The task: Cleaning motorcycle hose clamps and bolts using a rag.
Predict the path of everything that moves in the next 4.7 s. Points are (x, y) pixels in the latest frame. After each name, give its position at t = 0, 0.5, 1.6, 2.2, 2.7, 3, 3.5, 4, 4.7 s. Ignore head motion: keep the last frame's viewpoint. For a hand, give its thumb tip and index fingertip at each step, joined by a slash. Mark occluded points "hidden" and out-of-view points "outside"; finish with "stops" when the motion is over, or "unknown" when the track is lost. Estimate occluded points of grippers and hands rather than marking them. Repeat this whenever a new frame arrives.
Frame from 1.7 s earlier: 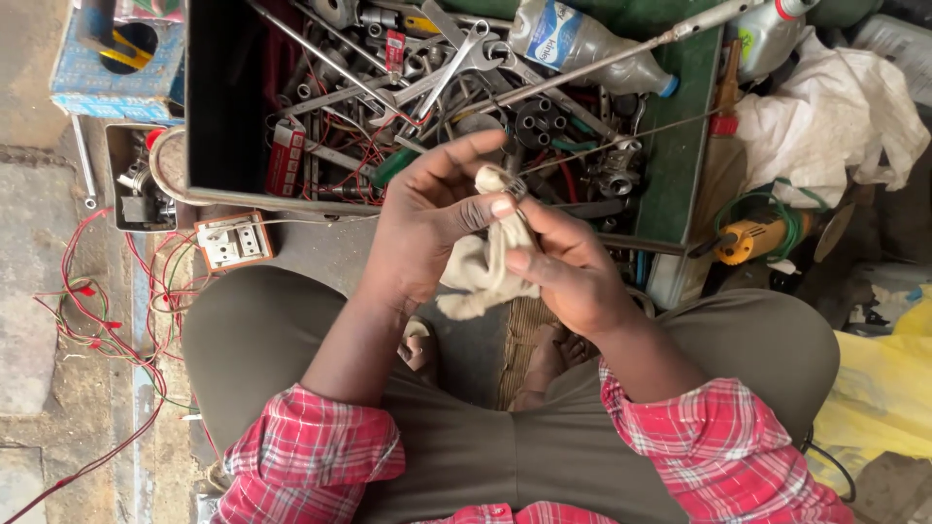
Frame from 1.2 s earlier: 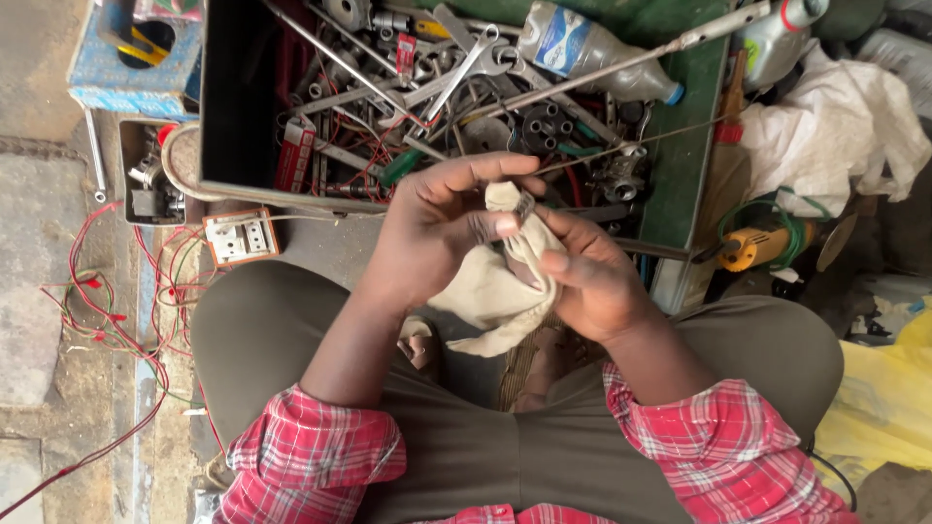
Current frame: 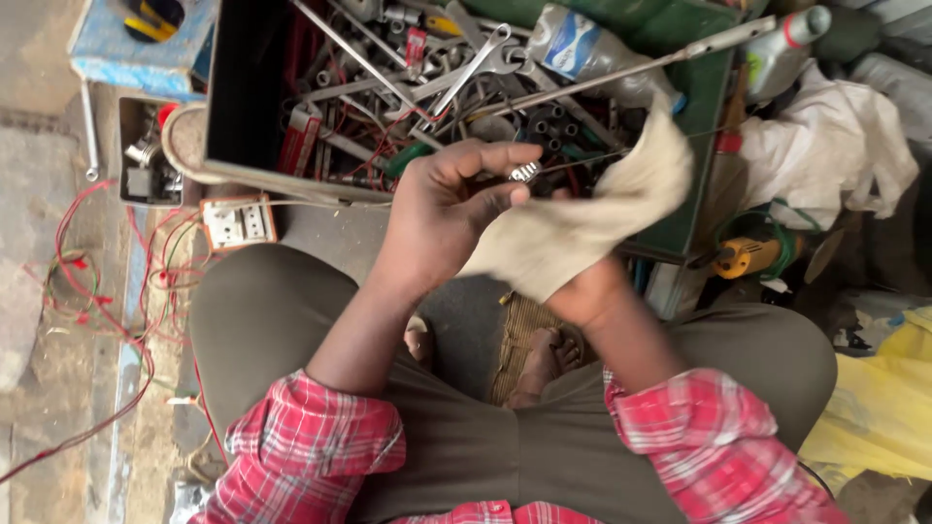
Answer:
cream cloth rag: (590, 218) (596, 186) (581, 224) (554, 215) (560, 211) (511, 205) (550, 236) (552, 210) (551, 254)
small ribbed metal ring (needle bearing): (524, 172) hidden hidden hidden hidden hidden hidden hidden (544, 209)
left hand: (525, 195)/(533, 152) (515, 185)/(518, 149) (558, 274)/(557, 268) (555, 253)/(552, 232) (554, 237)/(552, 221) (507, 207)/(506, 178) (532, 210)/(536, 176) (526, 213)/(540, 169) (533, 231)/(559, 185)
right hand: (588, 191)/(548, 197) (670, 185)/(632, 142) (601, 205)/(581, 178) (567, 203)/(575, 195) (573, 199)/(577, 187) (526, 227)/(547, 193) (571, 205)/(574, 187) (580, 205)/(578, 174) (583, 193)/(566, 191)

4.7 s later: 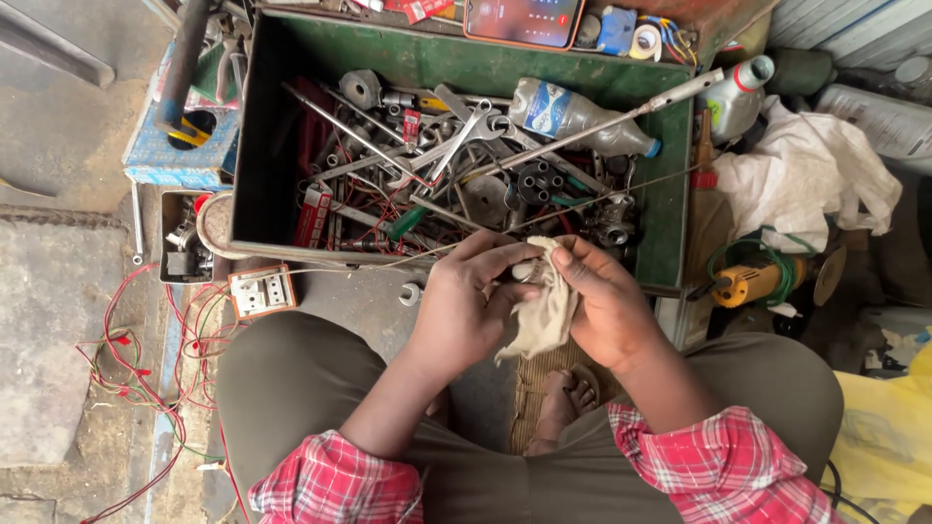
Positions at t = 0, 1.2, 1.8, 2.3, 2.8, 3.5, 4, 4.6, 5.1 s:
cream cloth rag: (543, 309) (641, 293) (535, 341) (506, 290) (501, 332) (540, 341) (501, 314) (528, 264) (497, 336)
small ribbed metal ring (needle bearing): (527, 271) (445, 242) (522, 275) (510, 264) (512, 268) (567, 259) (521, 268) (512, 260) (535, 254)
left hand: (520, 291)/(538, 248) (413, 222)/(445, 244) (519, 295)/(530, 233) (499, 265)/(490, 199) (513, 283)/(540, 233) (507, 259)/(523, 227) (509, 279)/(505, 211) (508, 275)/(507, 219) (512, 283)/(519, 214)
right hand: (566, 251)/(550, 250) (694, 299)/(646, 301) (545, 333)/(521, 293) (509, 308)/(505, 270) (513, 296)/(512, 264) (550, 351)/(536, 287) (498, 328)/(504, 288) (507, 306)/(513, 276) (523, 303)/(522, 262)

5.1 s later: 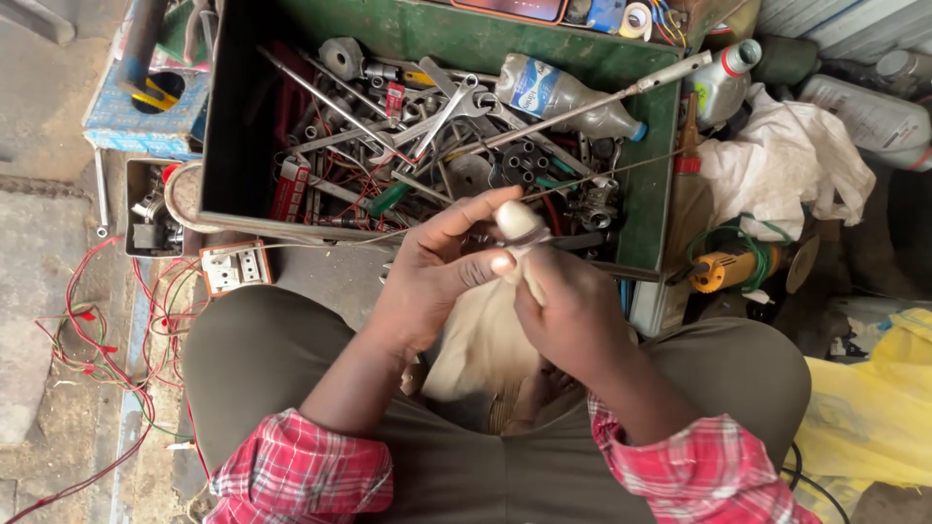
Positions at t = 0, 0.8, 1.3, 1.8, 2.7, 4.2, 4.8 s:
cream cloth rag: (488, 320) (547, 253) (490, 295) (509, 366) (596, 272) (516, 378) (510, 364)
small ribbed metal ring (needle bearing): (530, 236) (517, 250) (520, 250) (515, 253) (466, 229) (531, 265) (529, 272)
left hand: (505, 265)/(515, 194) (505, 270)/(511, 214) (522, 279)/(525, 221) (507, 275)/(522, 219) (437, 231)/(450, 206) (512, 272)/(531, 198) (510, 281)/(530, 216)
right hand: (515, 287)/(516, 245) (514, 284)/(511, 264) (519, 287)/(511, 254) (532, 343)/(500, 260) (653, 329)/(593, 239) (558, 274)/(525, 256) (532, 287)/(518, 282)

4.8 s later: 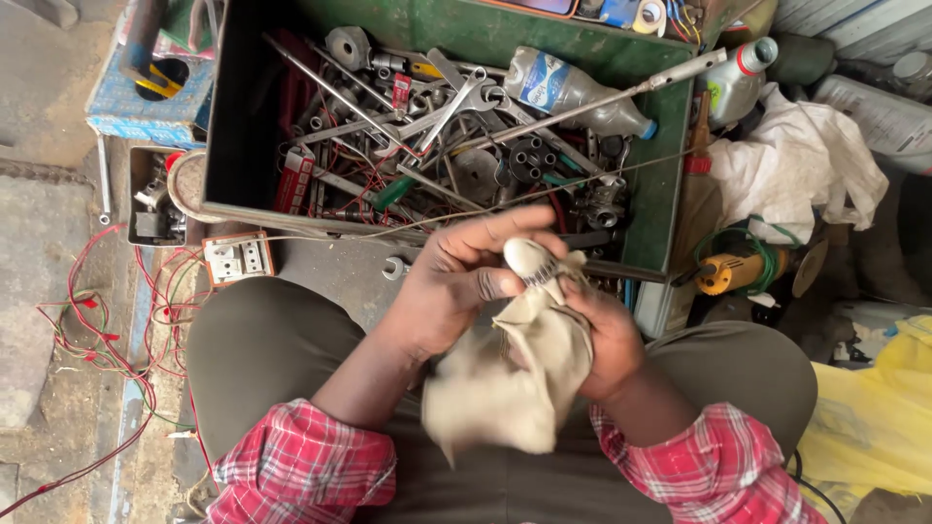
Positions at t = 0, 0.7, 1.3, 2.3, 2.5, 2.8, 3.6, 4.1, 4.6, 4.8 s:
cream cloth rag: (517, 364) (522, 402) (519, 290) (525, 375) (523, 372) (513, 328) (535, 314) (539, 272) (566, 268) (570, 245)
small ribbed metal ring (needle bearing): (540, 272) (547, 290) (528, 261) (545, 296) (541, 305) (522, 281) (534, 245) (483, 227) (465, 191) (471, 205)
left hand: (521, 281)/(542, 215) (518, 286)/(546, 196) (522, 277)/(542, 234) (519, 302)/(559, 224) (518, 312)/(550, 236) (504, 286)/(518, 224) (536, 263)/(543, 239) (490, 199)/(479, 241) (446, 186)/(457, 192) (461, 199)/(461, 212)
right hand: (541, 287)/(526, 281) (548, 292)/(529, 285) (517, 293)/(513, 282) (580, 299)/(534, 286) (587, 304)/(540, 346) (533, 280)/(512, 264) (567, 256)/(538, 245) (542, 289)/(552, 297) (648, 233)/(605, 198) (629, 236)/(585, 194)

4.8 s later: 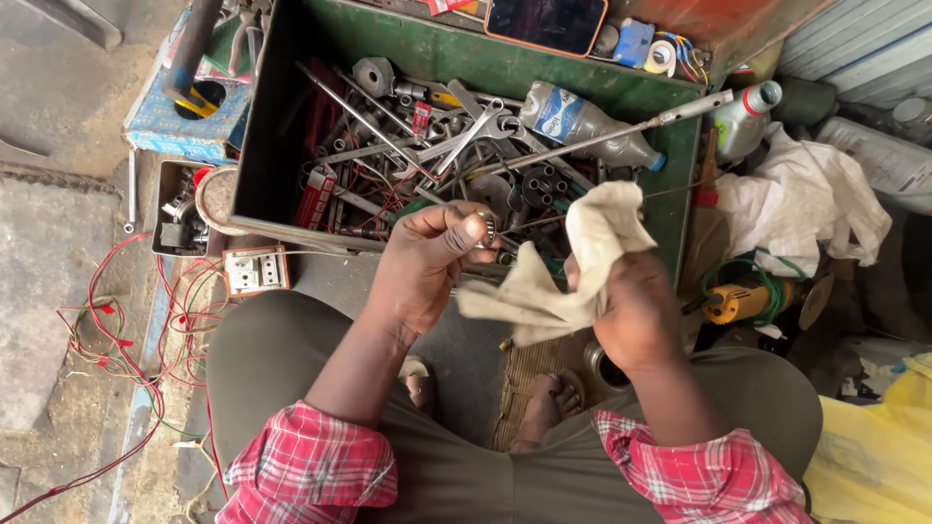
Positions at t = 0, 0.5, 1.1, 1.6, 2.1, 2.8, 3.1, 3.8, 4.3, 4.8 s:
cream cloth rag: (575, 269) (515, 289) (512, 297) (509, 316) (555, 316) (537, 253) (518, 230) (517, 265) (541, 244) (508, 226)
small ribbed metal ring (needle bearing): (482, 229) (498, 252) (524, 261) (539, 257) (500, 236) (509, 246) (498, 235) (522, 258) (511, 241) (513, 239)
left hand: (474, 222)/(472, 234) (500, 258)/(507, 231) (510, 263)/(517, 223) (529, 261)/(542, 238) (492, 249)/(506, 212) (505, 266)/(505, 250) (495, 250)/(494, 237) (512, 272)/(513, 263) (510, 257)/(502, 223) (475, 234)/(484, 214)
right hand: (631, 262)/(590, 221) (519, 298)/(525, 300) (518, 300)/(513, 297) (568, 286)/(550, 298) (634, 249)/(608, 265) (538, 239)/(548, 246) (542, 249)/(536, 219) (531, 260)/(534, 249) (562, 258)/(577, 248) (493, 300)/(500, 295)

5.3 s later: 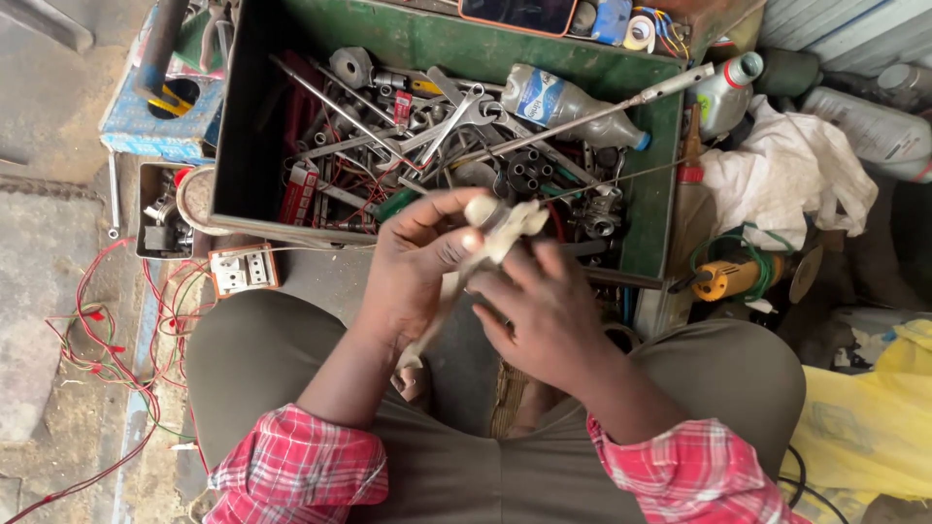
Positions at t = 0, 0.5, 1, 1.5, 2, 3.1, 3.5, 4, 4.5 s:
cream cloth rag: (498, 236) (487, 250) (493, 249) (469, 251) (485, 236) (511, 247) (485, 227) (489, 251) (481, 259)
small ribbed metal ring (needle bearing): (494, 220) (491, 226) (486, 231) (483, 244) (406, 188) (501, 246) (492, 247) (481, 249) hidden
left hand: (477, 236)/(481, 193) (466, 241)/(487, 186) (473, 238)/(483, 181) (487, 267)/(494, 220) (399, 184)/(410, 169) (488, 275)/(503, 228) (465, 255)/(471, 191) (468, 271)/(483, 208) (485, 245)/(473, 242)
right hand: (470, 333)/(477, 313) (490, 355)/(488, 335) (535, 374)/(476, 363) (576, 304)/(512, 294) (622, 255)/(555, 252) (578, 333)/(532, 332) (467, 389)/(461, 341) (635, 295)/(546, 318) (479, 328)/(481, 290)

